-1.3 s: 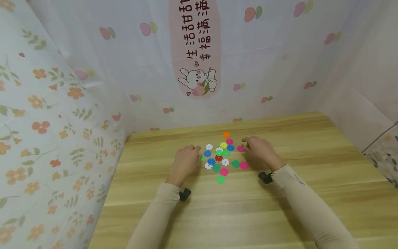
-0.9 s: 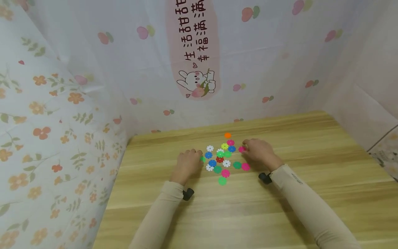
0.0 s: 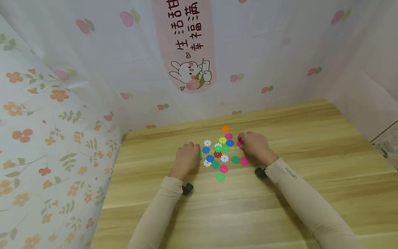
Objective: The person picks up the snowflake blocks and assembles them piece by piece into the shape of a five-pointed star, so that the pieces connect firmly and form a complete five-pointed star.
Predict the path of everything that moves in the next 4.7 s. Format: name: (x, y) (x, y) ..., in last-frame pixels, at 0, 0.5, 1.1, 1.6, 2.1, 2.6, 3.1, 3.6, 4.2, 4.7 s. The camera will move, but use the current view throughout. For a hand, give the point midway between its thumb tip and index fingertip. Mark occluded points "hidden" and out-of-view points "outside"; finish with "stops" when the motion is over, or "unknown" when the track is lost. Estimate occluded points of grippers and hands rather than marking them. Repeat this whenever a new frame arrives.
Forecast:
green snowflake block: (201, 154) (201, 155) (201, 156) (198, 155) (205, 153) (212, 155) (217, 157) (218, 157) (219, 159) (219, 161)
pink snowflake block: (240, 143) (240, 143) (246, 148) (244, 150) (238, 150) (233, 153) (229, 154) (228, 154) (226, 156) (226, 157)
left hand: (201, 156) (201, 154) (201, 155) (201, 158) (210, 156) (217, 158) (222, 159) (222, 159) stops
right hand: (242, 145) (243, 144) (249, 150) (248, 149) (241, 148) (236, 150) (233, 151) (231, 152) (230, 154) (229, 155)

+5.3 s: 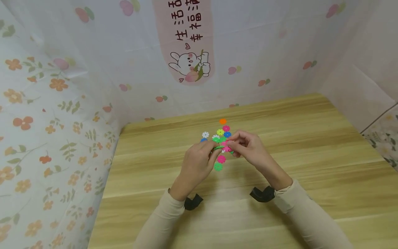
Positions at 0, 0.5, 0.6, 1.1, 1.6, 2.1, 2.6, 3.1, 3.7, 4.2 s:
pink snowflake block: (241, 153) (241, 153) (241, 153) (241, 153) (241, 151) (241, 152) (243, 154) (241, 151) (233, 145) (229, 149)
right hand: (230, 143) (242, 134) (243, 136) (243, 145) (241, 151) (242, 154) (243, 155) (242, 149) (236, 144) (231, 147)

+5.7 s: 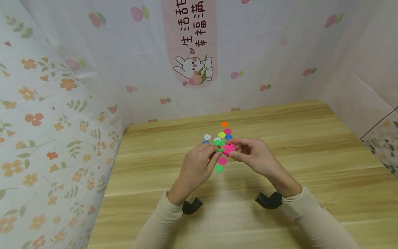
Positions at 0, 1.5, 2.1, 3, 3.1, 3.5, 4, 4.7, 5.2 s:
green snowflake block: (220, 150) (210, 154) (209, 167) (208, 172) stops
pink snowflake block: (227, 151) (217, 153) (215, 170) (214, 170) stops
pink snowflake block: (230, 148) (217, 150) (215, 166) (212, 167) (209, 166) (209, 166) hidden hidden hidden
dark green snowflake block: (234, 153) (234, 153) (234, 153) (234, 154) (233, 154) (231, 155) (221, 152) (216, 153) (213, 153)
left hand: (223, 155) (211, 160) (208, 170) (203, 173) (204, 173) (208, 169) (217, 157) (219, 157) (215, 156)
right hand: (230, 150) (236, 138) (237, 150) (237, 155) (237, 156) (236, 156) (227, 152) (222, 156) (224, 152)

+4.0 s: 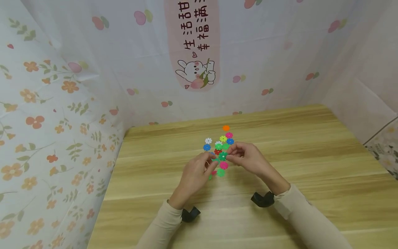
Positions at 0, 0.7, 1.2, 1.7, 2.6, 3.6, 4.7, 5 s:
dark green snowflake block: (223, 157) (218, 158) stops
light green snowflake block: (221, 172) (221, 172) (221, 172) (221, 172) (220, 173) (223, 173) (225, 163) (227, 158)
right hand: (229, 157) (224, 161) (225, 157) (223, 168) (222, 173) (226, 174) (227, 161) (230, 156)

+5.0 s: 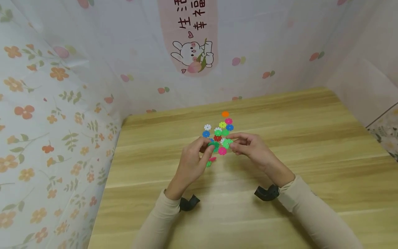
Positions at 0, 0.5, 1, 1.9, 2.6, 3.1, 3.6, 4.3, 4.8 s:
dark green snowflake block: (215, 145) (216, 144) (216, 144) (216, 145) (216, 145) (214, 145) (216, 144) (209, 138) (209, 138)
light green snowflake block: (227, 143) (228, 142) (226, 141) (224, 145) (222, 145) (220, 145) (223, 144) (215, 137) (216, 136)
right hand: (230, 142) (231, 140) (230, 139) (228, 144) (225, 144) (223, 144) (225, 143) (226, 145) (226, 150)

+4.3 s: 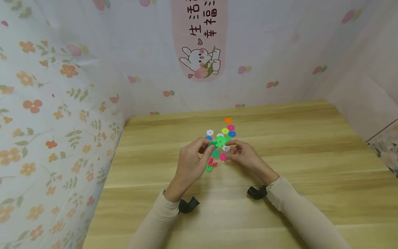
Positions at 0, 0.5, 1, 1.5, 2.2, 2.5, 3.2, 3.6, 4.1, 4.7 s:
pink snowflake block: (224, 157) (224, 157) (224, 157) (225, 156) (226, 159) (227, 158) (228, 153) (227, 151) stops
right hand: (228, 151) (228, 156) (227, 159) (225, 158) (227, 160) (227, 158) (229, 152) (230, 146) stops

